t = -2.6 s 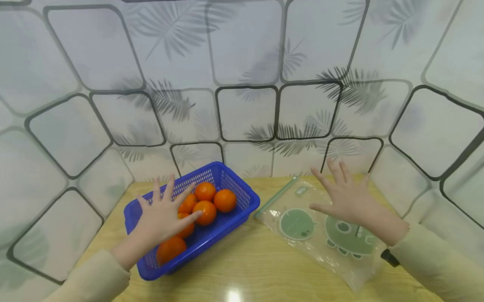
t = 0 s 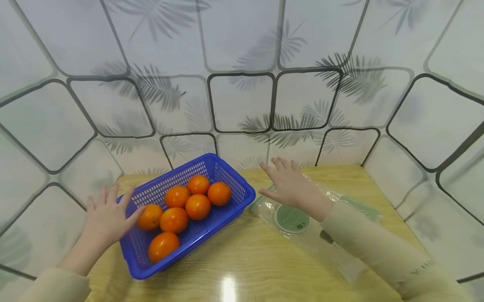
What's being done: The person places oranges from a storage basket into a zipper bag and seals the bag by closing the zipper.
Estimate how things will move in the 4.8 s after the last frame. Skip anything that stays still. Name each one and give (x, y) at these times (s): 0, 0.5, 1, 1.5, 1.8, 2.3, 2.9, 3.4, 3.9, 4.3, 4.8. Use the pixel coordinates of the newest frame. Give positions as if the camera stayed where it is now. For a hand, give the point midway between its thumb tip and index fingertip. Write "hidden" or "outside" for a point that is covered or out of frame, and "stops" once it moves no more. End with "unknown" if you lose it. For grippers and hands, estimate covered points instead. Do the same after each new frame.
left hand: (140, 197) (130, 199) (129, 202) (131, 202) (131, 202) (127, 207) (125, 216) (123, 223) (122, 232) (121, 224) (126, 211)
right hand: (260, 177) (250, 184) (246, 190) (246, 191) (246, 190) (244, 186) (241, 181) (239, 177) (236, 173) (236, 175) (235, 182)

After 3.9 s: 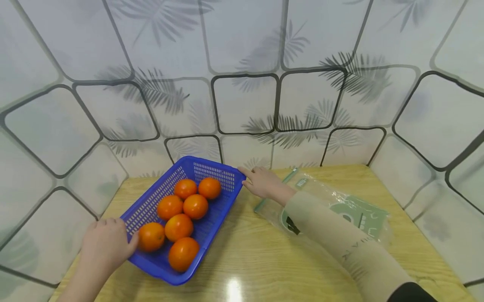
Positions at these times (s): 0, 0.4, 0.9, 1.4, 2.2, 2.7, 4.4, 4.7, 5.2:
left hand: (127, 234) (127, 226) (132, 214) (136, 206) (134, 206) (132, 209) (134, 214) (144, 204) (162, 199)
right hand: (240, 175) (240, 176) (240, 184) (235, 194) (229, 192) (228, 188) (224, 182) (226, 183) (231, 184)

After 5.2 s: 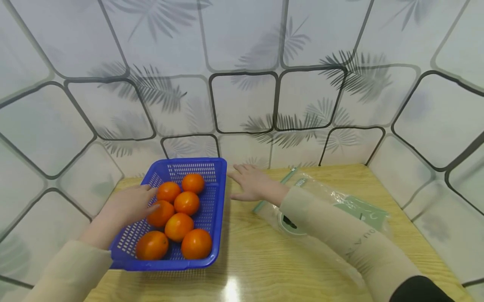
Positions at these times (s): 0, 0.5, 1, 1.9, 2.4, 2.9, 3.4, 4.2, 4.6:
left hand: (159, 200) (175, 201) (197, 195) (225, 186) (241, 185) (246, 188) (253, 190) (268, 196) (268, 198)
right hand: (229, 185) (238, 184) (250, 184) (269, 185) (276, 185) (278, 187) (279, 188) stops

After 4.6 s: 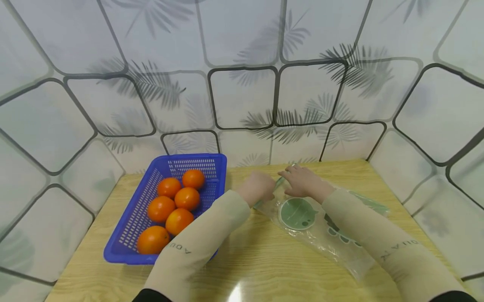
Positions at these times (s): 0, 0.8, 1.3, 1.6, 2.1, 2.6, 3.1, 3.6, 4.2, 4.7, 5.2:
clear zipper bag with green dinosaur print: (324, 218) (324, 219) (327, 222) (327, 222) (326, 220) (328, 218) (328, 216) (325, 215) (323, 213) (320, 209) (316, 210)
left hand: (268, 195) (266, 205) (263, 205) (263, 202) (263, 198) (273, 189) (272, 179) (270, 172) (269, 172) stops
right hand: (282, 182) (282, 186) (284, 190) (284, 186) (284, 182) (289, 177) (288, 175) (284, 172) (282, 170) (280, 167) (274, 172)

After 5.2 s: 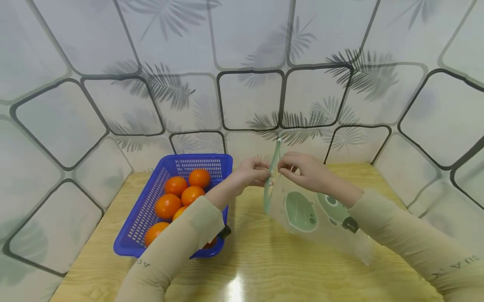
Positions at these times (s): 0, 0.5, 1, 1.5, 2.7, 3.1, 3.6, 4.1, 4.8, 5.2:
clear zipper bag with green dinosaur print: (321, 210) (319, 208) (312, 205) (309, 203) (306, 202) (304, 203) (304, 203) (304, 207) stops
left hand: (271, 171) (266, 173) (258, 173) (254, 174) (250, 173) (243, 177) (242, 180) (243, 181) (243, 180) (246, 185)
right hand: (279, 172) (282, 169) (289, 168) (287, 162) (283, 170) (289, 168) (284, 168) (281, 170) stops

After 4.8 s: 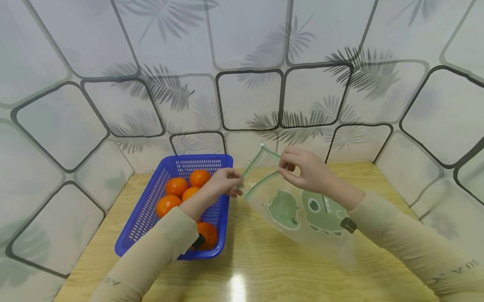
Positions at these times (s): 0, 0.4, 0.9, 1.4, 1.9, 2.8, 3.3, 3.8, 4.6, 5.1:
left hand: (243, 181) (246, 185) (245, 185) (238, 185) (239, 187) (222, 189) (213, 191) (207, 194) (205, 198) (203, 197)

